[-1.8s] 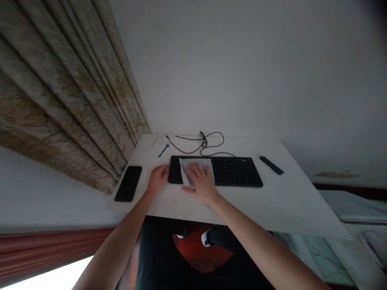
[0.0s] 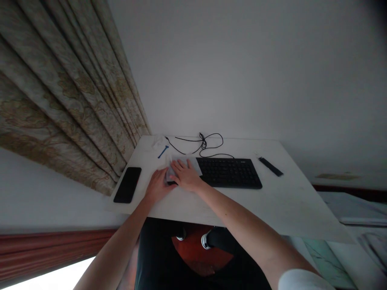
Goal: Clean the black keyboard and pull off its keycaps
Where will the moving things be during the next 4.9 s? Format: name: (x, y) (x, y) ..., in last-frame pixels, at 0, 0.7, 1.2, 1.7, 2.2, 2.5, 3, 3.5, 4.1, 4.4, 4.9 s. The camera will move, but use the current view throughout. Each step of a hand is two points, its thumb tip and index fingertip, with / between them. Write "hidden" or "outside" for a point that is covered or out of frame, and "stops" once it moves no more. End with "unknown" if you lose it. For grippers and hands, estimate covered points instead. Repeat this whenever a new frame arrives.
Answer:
right hand: (171, 175)/(171, 164) (176, 172)/(175, 163) (182, 164)/(183, 160) (173, 181)/(169, 170) (171, 183)/(168, 170) (173, 175)/(170, 165) (174, 181)/(171, 170) (176, 178)/(173, 167) (177, 183)/(173, 170) (180, 176)/(177, 164) (180, 176)/(178, 164)

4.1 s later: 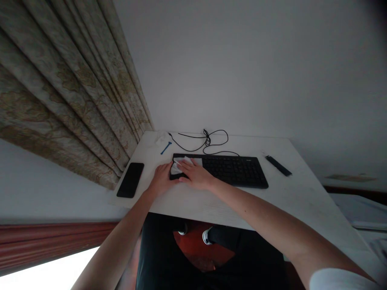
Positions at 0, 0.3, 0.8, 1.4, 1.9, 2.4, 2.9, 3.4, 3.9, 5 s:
white cleaning wipe: (185, 165) (189, 160) (191, 160) (188, 168) (189, 172) (190, 171) (193, 170) (198, 165) (199, 167) (196, 171)
left hand: (178, 181)/(175, 163) (178, 181)/(175, 164) (181, 181)/(177, 161) (180, 181)/(176, 161) (183, 181)/(177, 160) (183, 181)/(177, 160) (187, 181)/(178, 160) stops
right hand: (179, 180)/(175, 166) (182, 173)/(179, 161) (182, 172)/(181, 160) (181, 181)/(178, 167) (184, 185)/(179, 171) (186, 184)/(181, 170) (188, 183)/(184, 170) (193, 178)/(190, 164) (199, 173)/(190, 170) (193, 185)/(189, 173)

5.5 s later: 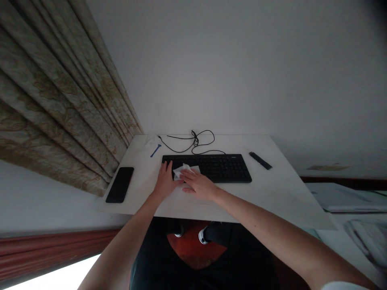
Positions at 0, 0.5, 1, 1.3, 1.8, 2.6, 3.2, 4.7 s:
white cleaning wipe: (186, 172) (189, 171) (192, 170) (201, 159) (202, 159) (201, 165) (208, 159) (203, 161)
right hand: (183, 187)/(179, 175) (187, 187)/(183, 174) (188, 184)/(185, 171) (193, 171)/(193, 160) (194, 171)/(194, 160) (197, 176)/(194, 164) (201, 171)/(199, 160) (208, 163)/(201, 161)

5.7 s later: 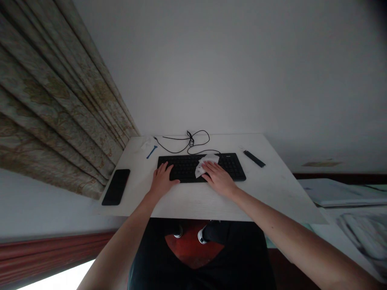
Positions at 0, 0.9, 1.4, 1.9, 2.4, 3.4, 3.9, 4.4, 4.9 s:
white cleaning wipe: (206, 164) (187, 170) (210, 169) (196, 166) (214, 168) (206, 167) (227, 168) (213, 167) (246, 176)
left hand: (177, 180)/(173, 166) (177, 181)/(172, 166) (177, 180)/(173, 166) (177, 180)/(173, 166) (177, 180)/(173, 166) (177, 180)/(172, 166) (177, 180)/(172, 166) (176, 180)/(167, 166) (175, 180)/(165, 166)
right hand: (201, 178)/(198, 167) (184, 188)/(180, 178) (206, 185)/(201, 175) (197, 172)/(190, 170) (210, 183)/(207, 175) (202, 184)/(200, 174) (226, 183)/(222, 175) (209, 183)/(207, 174) (242, 183)/(240, 172)

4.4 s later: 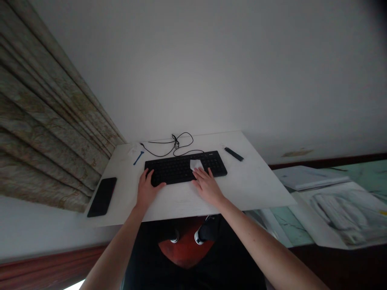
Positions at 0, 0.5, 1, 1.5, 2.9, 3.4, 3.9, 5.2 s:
white cleaning wipe: (196, 166) (226, 171) (210, 165) (199, 156) (189, 160) (187, 158) (189, 158) (215, 156)
right hand: (194, 181)/(192, 173) (223, 177)/(221, 168) (203, 180)/(201, 171) (187, 165)/(188, 159) (191, 161)/(188, 161) (186, 165)/(186, 159) (184, 163)/(186, 158) (212, 161)/(214, 157)

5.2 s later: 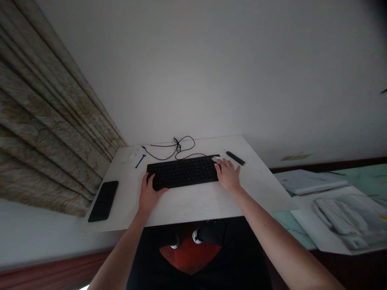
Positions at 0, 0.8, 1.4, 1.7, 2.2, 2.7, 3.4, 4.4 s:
white cleaning wipe: (217, 160) (214, 161) (213, 161) (201, 174) (205, 171) (210, 161) (211, 165) (215, 160)
right hand: (215, 165)/(215, 161) (213, 166)/(214, 161) (209, 168)/(211, 161) (196, 188)/(197, 176) (205, 182)/(204, 172) (208, 172)/(209, 164) (208, 179)/(208, 170) (212, 167)/(214, 161)

